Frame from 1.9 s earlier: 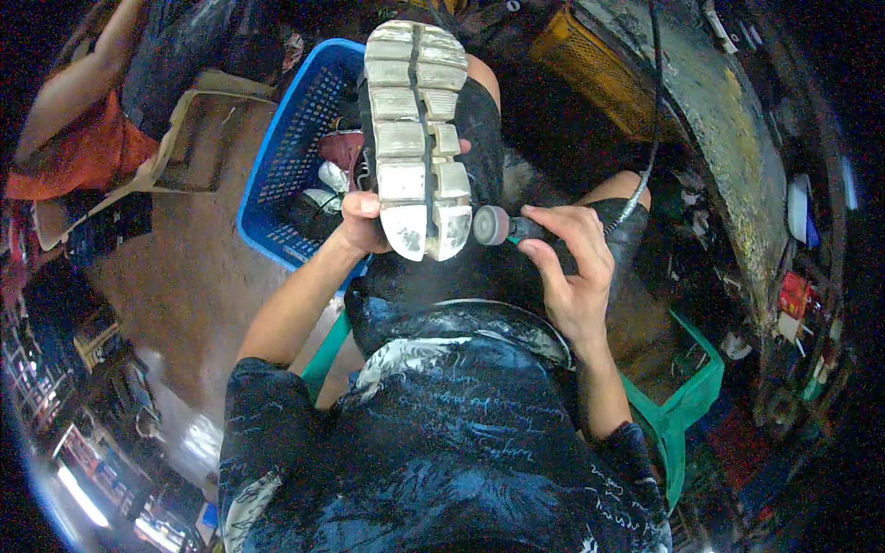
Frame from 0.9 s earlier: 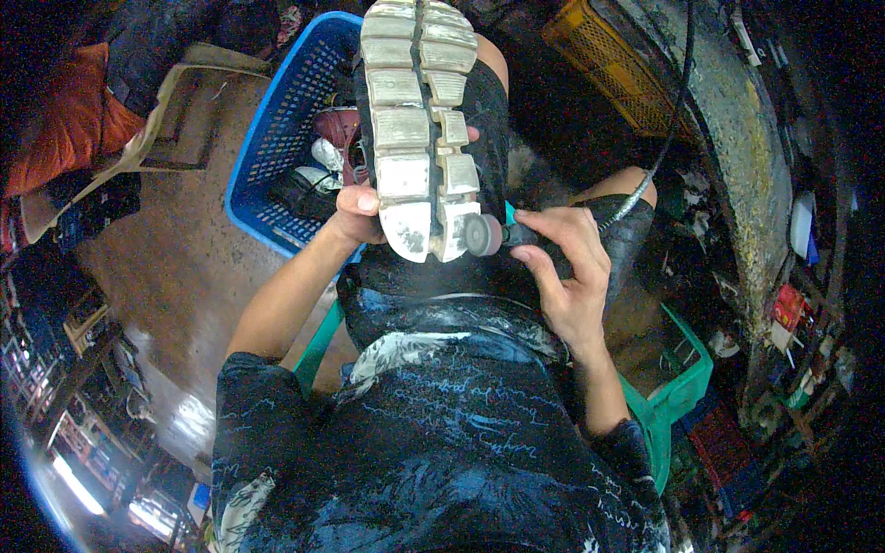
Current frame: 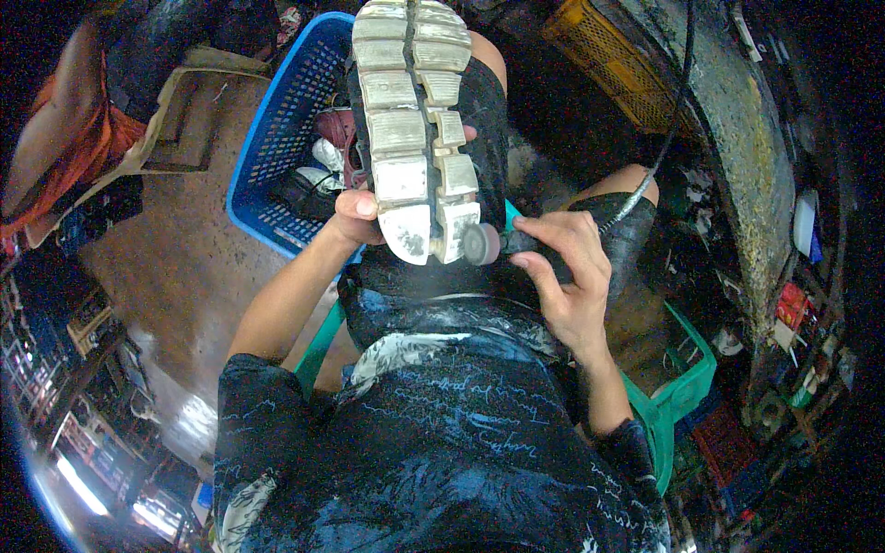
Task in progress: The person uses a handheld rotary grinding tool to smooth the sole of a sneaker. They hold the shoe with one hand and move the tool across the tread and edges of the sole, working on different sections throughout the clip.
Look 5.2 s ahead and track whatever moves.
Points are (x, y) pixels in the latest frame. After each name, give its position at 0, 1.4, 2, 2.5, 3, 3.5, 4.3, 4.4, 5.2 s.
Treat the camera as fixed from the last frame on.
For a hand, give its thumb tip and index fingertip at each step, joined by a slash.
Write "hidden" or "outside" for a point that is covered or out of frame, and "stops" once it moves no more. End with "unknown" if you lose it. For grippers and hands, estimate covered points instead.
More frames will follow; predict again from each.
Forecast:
dark sneaker with white sole: (413, 129) (419, 129) (424, 124) (475, 228) (477, 193) (500, 218) (500, 203) stops
handheld rotary grinder: (513, 242) (528, 218) (543, 243) (607, 263) (602, 253) (590, 257) stops
left hand: (367, 207)/(450, 117) (375, 209)/(454, 120) (372, 204)/(451, 122) (428, 245)/(455, 250) (422, 153)/(443, 180) (430, 291)/(437, 270) (398, 248)/(409, 239) (397, 261)/(416, 248) (404, 262)/(431, 246)
right hand: (513, 258)/(520, 226) (530, 235)/(537, 207) (538, 260)/(549, 227) (598, 275)/(615, 249) (597, 267)/(614, 243) (584, 271)/(603, 246) (592, 266)/(608, 240) stops

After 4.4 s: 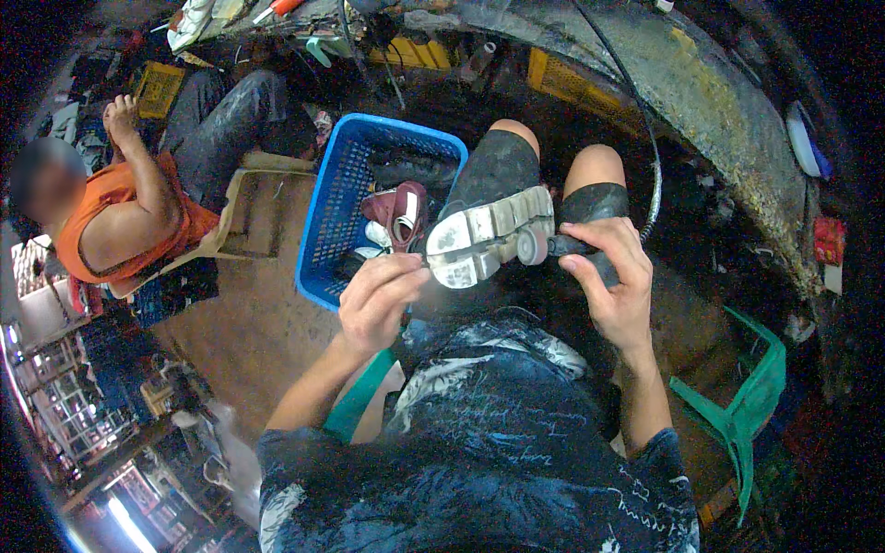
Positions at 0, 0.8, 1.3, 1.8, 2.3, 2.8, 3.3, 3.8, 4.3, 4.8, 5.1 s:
left hand: (415, 289)/(421, 273) (426, 294)/(441, 275) (442, 267)/(438, 254) (449, 265)/(442, 243) (441, 261)/(439, 241) (442, 269)/(444, 257) (446, 253)/(442, 229) (437, 264)/(435, 243) (421, 209)/(405, 199) (455, 227)/(443, 214) (403, 197)/(391, 170)

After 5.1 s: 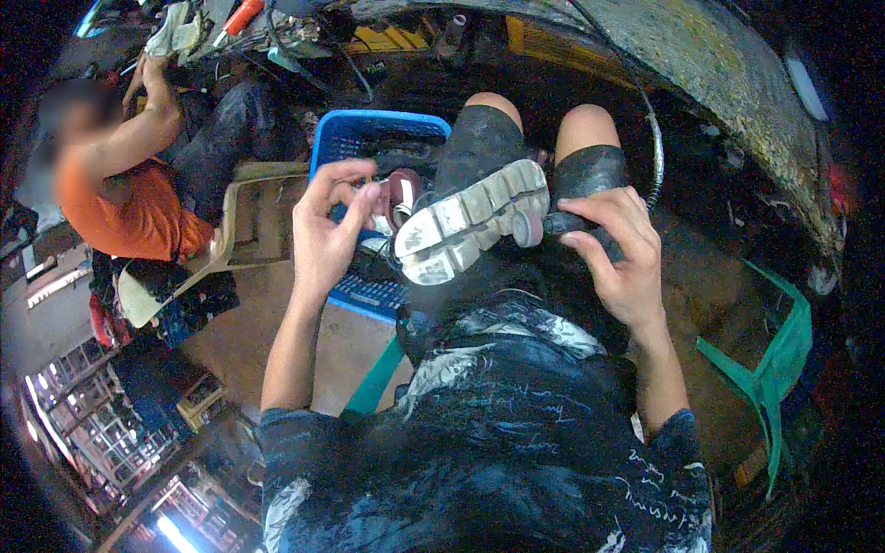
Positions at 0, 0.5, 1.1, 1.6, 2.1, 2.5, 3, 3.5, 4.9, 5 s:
dark sneaker with white sole: (469, 221) (447, 196) (422, 245) (407, 232) (403, 238) (403, 238) (405, 239) (407, 238) (412, 236) (414, 235)
handheld rotary grinder: (557, 224) (553, 219) (491, 214) (468, 207) (460, 194) (460, 189) (457, 189) (454, 201) (461, 200) (461, 201)
left hand: (379, 193)/(366, 167) (434, 248)/(403, 159) (412, 283)/(404, 198) (407, 275)/(397, 191) (410, 278)/(392, 193) (411, 277)/(392, 193) (413, 277)/(392, 192) stops
right hand: (564, 235)/(567, 207) (554, 231)/(557, 199) (498, 227)/(497, 198) (477, 222)/(471, 192) (462, 211)/(461, 181) (467, 202)/(459, 175) (457, 207)/(456, 176) (458, 216)/(454, 186) stops

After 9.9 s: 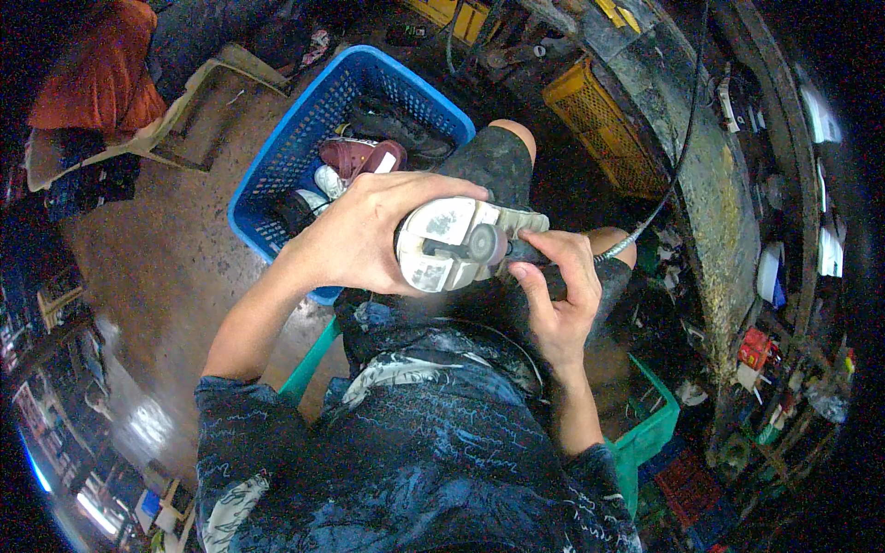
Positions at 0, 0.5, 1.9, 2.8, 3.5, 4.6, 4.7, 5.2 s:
dark sneaker with white sole: (462, 244) (460, 246) (463, 247) (464, 242) (449, 240) (439, 274) (442, 277) (448, 282)
handheld rotary grinder: (519, 250) (534, 238) (522, 240) (527, 251) (569, 259) (533, 257) stops
right hand: (513, 267)/(525, 238) (521, 253)/(535, 226) (519, 254)/(529, 226) (517, 267)/(530, 238) (557, 272)/(572, 250) (525, 271)/(545, 246) stops

